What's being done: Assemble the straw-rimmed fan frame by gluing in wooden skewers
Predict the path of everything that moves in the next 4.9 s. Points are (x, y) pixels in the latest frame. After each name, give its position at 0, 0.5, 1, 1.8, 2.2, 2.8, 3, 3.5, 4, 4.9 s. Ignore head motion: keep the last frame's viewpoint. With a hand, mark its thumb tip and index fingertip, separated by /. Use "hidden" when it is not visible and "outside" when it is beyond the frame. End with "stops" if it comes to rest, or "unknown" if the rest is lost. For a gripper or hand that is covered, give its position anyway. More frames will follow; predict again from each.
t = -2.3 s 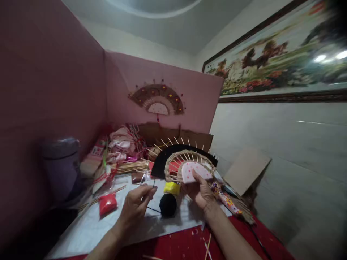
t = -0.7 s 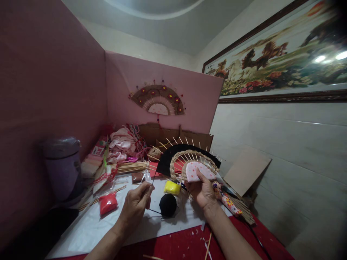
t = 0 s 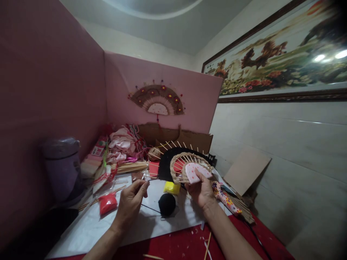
left hand: (148, 184)/(148, 191) (149, 184)/(149, 187) (147, 183)/(148, 185) (143, 180)/(145, 181) (142, 180)/(144, 178) (142, 181)/(145, 177) (146, 185)/(150, 182) (143, 182)/(147, 180) stops

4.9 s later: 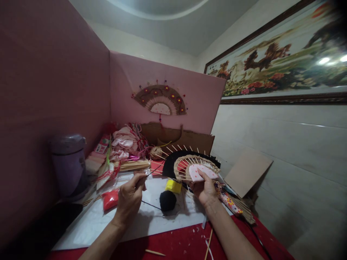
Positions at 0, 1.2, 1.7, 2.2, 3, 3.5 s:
black yarn strand: (148, 176) (157, 185) (158, 185) (155, 180) (150, 179) (156, 184)
left hand: (145, 179)/(147, 177) (154, 187)/(156, 190) (154, 188)/(158, 190) (150, 184)/(154, 183) (148, 179)/(149, 183) (155, 188)/(156, 191)

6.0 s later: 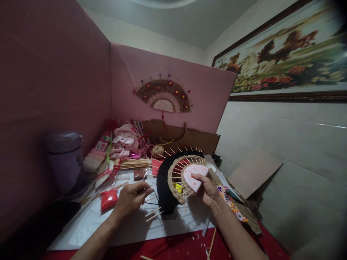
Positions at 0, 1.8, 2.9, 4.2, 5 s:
straw-rimmed fan frame with skewers and black band: (183, 177) (183, 166) (193, 165) (188, 164) (188, 165)
black yarn strand: (154, 191) hidden (146, 161) (157, 183) (147, 179)
right hand: (191, 175)/(191, 172) (193, 173)/(177, 174) (203, 173)/(187, 172) (196, 174)/(188, 173) (195, 173)/(186, 170)

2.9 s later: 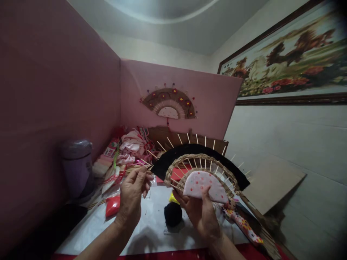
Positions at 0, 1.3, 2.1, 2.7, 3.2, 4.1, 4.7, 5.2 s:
straw-rimmed fan frame with skewers and black band: (197, 174) (192, 173) (192, 173) (191, 173) (198, 174) (200, 172) (190, 177) (188, 177)
black yarn strand: (149, 169) (160, 192) (150, 187) (150, 190) (161, 193) (168, 197) (159, 188) (157, 185)
left hand: (146, 167)/(148, 172) (164, 188)/(162, 198) (148, 179)/(152, 190) (152, 180)/(153, 192) (161, 188)/(162, 201) (167, 195)/(168, 198) (156, 184)/(155, 190) (152, 182)/(153, 182)
right hand: (208, 183)/(191, 181) (201, 183)/(192, 182) (199, 183)/(191, 178) (198, 182)/(188, 181) (192, 184)/(187, 181) (195, 185)/(195, 184) (192, 192)/(190, 190) (191, 193)/(189, 192)

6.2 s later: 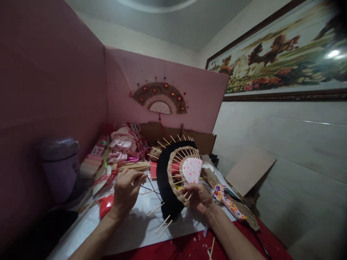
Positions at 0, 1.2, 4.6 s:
straw-rimmed fan frame with skewers and black band: (179, 173) hidden (172, 192)
black yarn strand: (150, 181) (151, 182) (133, 181)
left hand: (147, 175)/(144, 178) (151, 181)/(151, 182) (135, 170)/(129, 176)

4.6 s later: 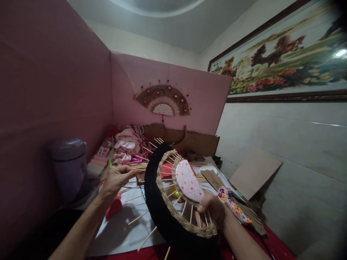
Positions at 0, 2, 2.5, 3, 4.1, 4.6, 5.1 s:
straw-rimmed fan frame with skewers and black band: (176, 194) (174, 196) (173, 198) (173, 201) (180, 184) (191, 172) (200, 167)
black yarn strand: (138, 181) (134, 177) (133, 181) (126, 188) (152, 182) (164, 194) (177, 206)
left hand: (140, 170)/(134, 176) (130, 164)/(129, 167) (133, 167)/(128, 171) (124, 171)/(121, 178) (154, 181)/(154, 186) (172, 199)/(173, 202) (179, 219)/(181, 218)
right hand: (199, 209)/(180, 205) (202, 211)/(180, 206) (201, 214)/(184, 205) (204, 219)/(184, 213) (195, 199)/(179, 190) (191, 186)/(184, 182) (198, 181)/(195, 176)

